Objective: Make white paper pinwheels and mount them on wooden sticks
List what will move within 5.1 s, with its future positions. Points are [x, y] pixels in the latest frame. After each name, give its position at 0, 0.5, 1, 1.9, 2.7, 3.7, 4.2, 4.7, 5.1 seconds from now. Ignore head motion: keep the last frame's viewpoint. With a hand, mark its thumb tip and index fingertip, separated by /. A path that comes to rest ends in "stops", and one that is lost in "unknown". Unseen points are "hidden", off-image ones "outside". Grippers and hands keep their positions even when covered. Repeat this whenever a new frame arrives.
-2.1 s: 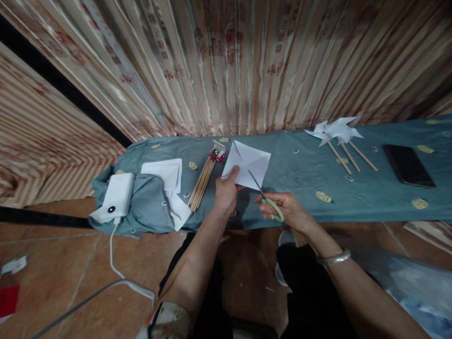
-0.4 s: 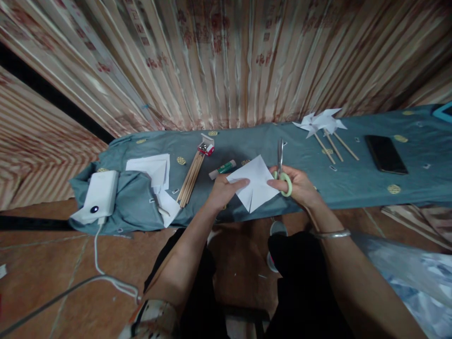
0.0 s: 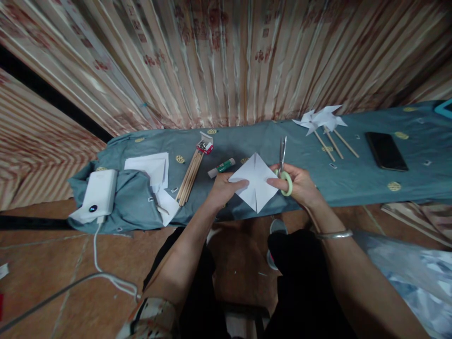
white paper square with diagonal slits: [256, 183] [257, 180] [261, 177] [246, 160] [227, 155] [231, 157] [231, 157] [231, 156] [234, 159]
green-handled scissors: [282, 169] [285, 168] [289, 166] [274, 165] [250, 192] stops
left hand: [251, 183]/[247, 183] [246, 181]/[244, 181] [239, 178]/[238, 179] [259, 172]/[257, 168] [226, 159]/[226, 160] [231, 160]/[231, 165] [230, 160]/[230, 164] [230, 160]/[230, 163] [233, 162]/[233, 167]
right hand: [266, 182]/[269, 173] [268, 178]/[273, 172] [271, 177]/[277, 170] [258, 167]/[265, 165] [244, 197]/[239, 199] [245, 197]/[241, 199] [243, 200]/[242, 200] stops

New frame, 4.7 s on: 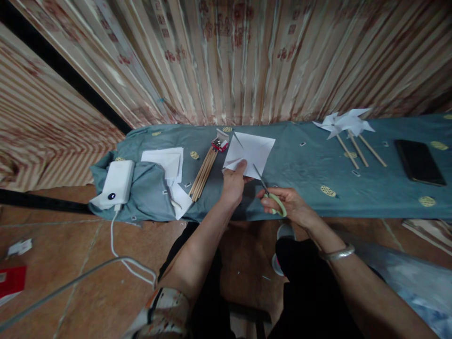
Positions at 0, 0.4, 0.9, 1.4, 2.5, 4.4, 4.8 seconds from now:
white paper square with diagonal slits: [249, 154] [252, 157] [253, 158] [253, 158] [254, 158] [253, 155] [267, 160]
green-handled scissors: [268, 191] [268, 191] [269, 191] [269, 191] [270, 190] [275, 197] [299, 188]
left hand: [248, 159]/[248, 161] [251, 161]/[250, 166] [253, 162]/[251, 166] [254, 163]/[251, 166] [256, 167]/[254, 164] [257, 162]/[253, 162] [266, 168]/[263, 164]
right hand: [260, 202]/[259, 199] [260, 201]/[259, 199] [260, 202]/[259, 198] [260, 200]/[258, 197] [260, 199]/[259, 197] [263, 207]/[266, 201] [293, 192]/[302, 183]

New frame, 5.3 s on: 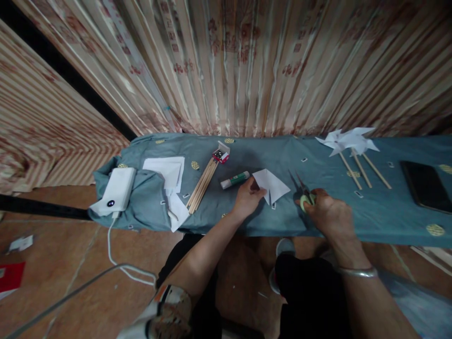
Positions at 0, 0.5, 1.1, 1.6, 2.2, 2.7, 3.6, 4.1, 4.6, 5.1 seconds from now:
green-handled scissors: [303, 193] [308, 190] [307, 187] [300, 183] [303, 185] stops
green and white glue stick: [238, 179] [240, 177] [236, 177] [247, 176] [270, 182] [283, 178] [283, 179] [278, 178] [276, 177] [275, 176]
white glue stick cap: [226, 184] [227, 182] [224, 182] [235, 182] [247, 191] [236, 184] stops
left hand: [266, 191]/[267, 181] [234, 182]/[234, 171] [227, 184]/[229, 179] [243, 184]/[242, 179] [258, 192]/[253, 188] [233, 188]/[244, 181] [272, 212]/[273, 198] stops
right hand: [302, 201]/[313, 195] [305, 199]/[313, 191] [306, 194]/[314, 187] [294, 185]/[295, 183] [270, 181]/[270, 188] [283, 178]/[283, 182] [274, 184]/[278, 179] [271, 183]/[276, 181] stops

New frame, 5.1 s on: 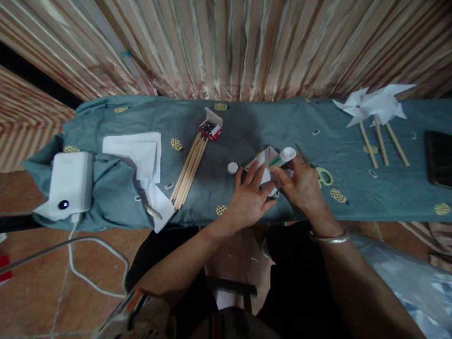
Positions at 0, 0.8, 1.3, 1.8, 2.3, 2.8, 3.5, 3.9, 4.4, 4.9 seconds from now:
green and white glue stick: [281, 158] [280, 160] [282, 163] [286, 162] [287, 158] [286, 156] [281, 160] [281, 162] [319, 152] [308, 161]
left hand: [275, 202]/[274, 185] [274, 202]/[274, 184] [274, 202]/[275, 183] [274, 201]/[275, 184] [274, 201]/[275, 184] [274, 201]/[275, 183] [274, 202]/[275, 184] [273, 201]/[274, 183] [273, 201]/[275, 184] [240, 173]/[244, 156]
right hand: [272, 166]/[276, 163] [270, 168]/[275, 163] [273, 170]/[277, 164] [276, 170]/[280, 164] [277, 167]/[280, 162] [275, 165]/[278, 161] [272, 168]/[276, 164] [273, 172]/[277, 163] [305, 156]/[309, 157] [313, 156]/[305, 161]

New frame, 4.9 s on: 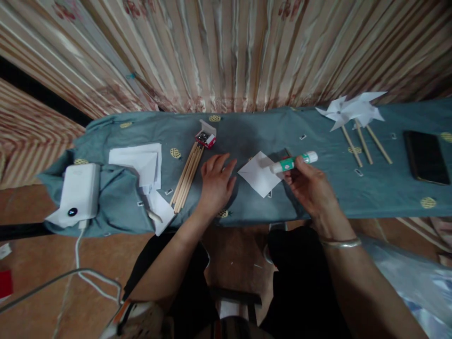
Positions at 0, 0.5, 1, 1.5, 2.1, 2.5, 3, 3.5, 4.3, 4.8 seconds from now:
green and white glue stick: [294, 163] [279, 171] [271, 178] [268, 180] [256, 184] [248, 182] [218, 168] stops
white glue stick cap: [232, 173] [238, 175] [242, 181] [244, 182] [237, 188] [230, 187] [217, 181] [206, 175] stops
left hand: [234, 177]/[237, 161] [242, 181]/[240, 171] [246, 190]/[244, 176] [249, 191]/[246, 177] [246, 193]/[244, 182] [241, 190]/[239, 181] [220, 179]/[218, 164] [257, 192]/[261, 189] [266, 196]/[267, 197] [263, 199]/[269, 192]
right hand: [296, 158]/[291, 163] [278, 171]/[279, 169] [272, 179]/[273, 175] [269, 180]/[270, 176] [256, 184]/[257, 182] [249, 183]/[251, 180] [281, 181]/[272, 174] [278, 186]/[267, 176] [271, 196]/[269, 191] [269, 191]/[267, 192]

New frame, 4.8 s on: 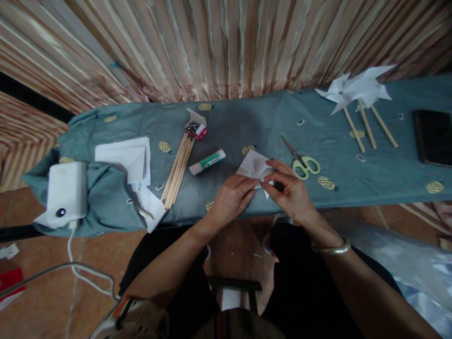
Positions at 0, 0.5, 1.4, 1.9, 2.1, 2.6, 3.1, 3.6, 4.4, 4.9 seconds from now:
right hand: [263, 183]/[261, 184] [262, 181]/[261, 184] [261, 181]/[262, 183] [260, 180]/[262, 183] [260, 181]/[261, 183] [260, 181]/[258, 182] [260, 184]/[253, 181] [261, 180]/[252, 177] [265, 188]/[251, 177] [277, 174]/[270, 160]

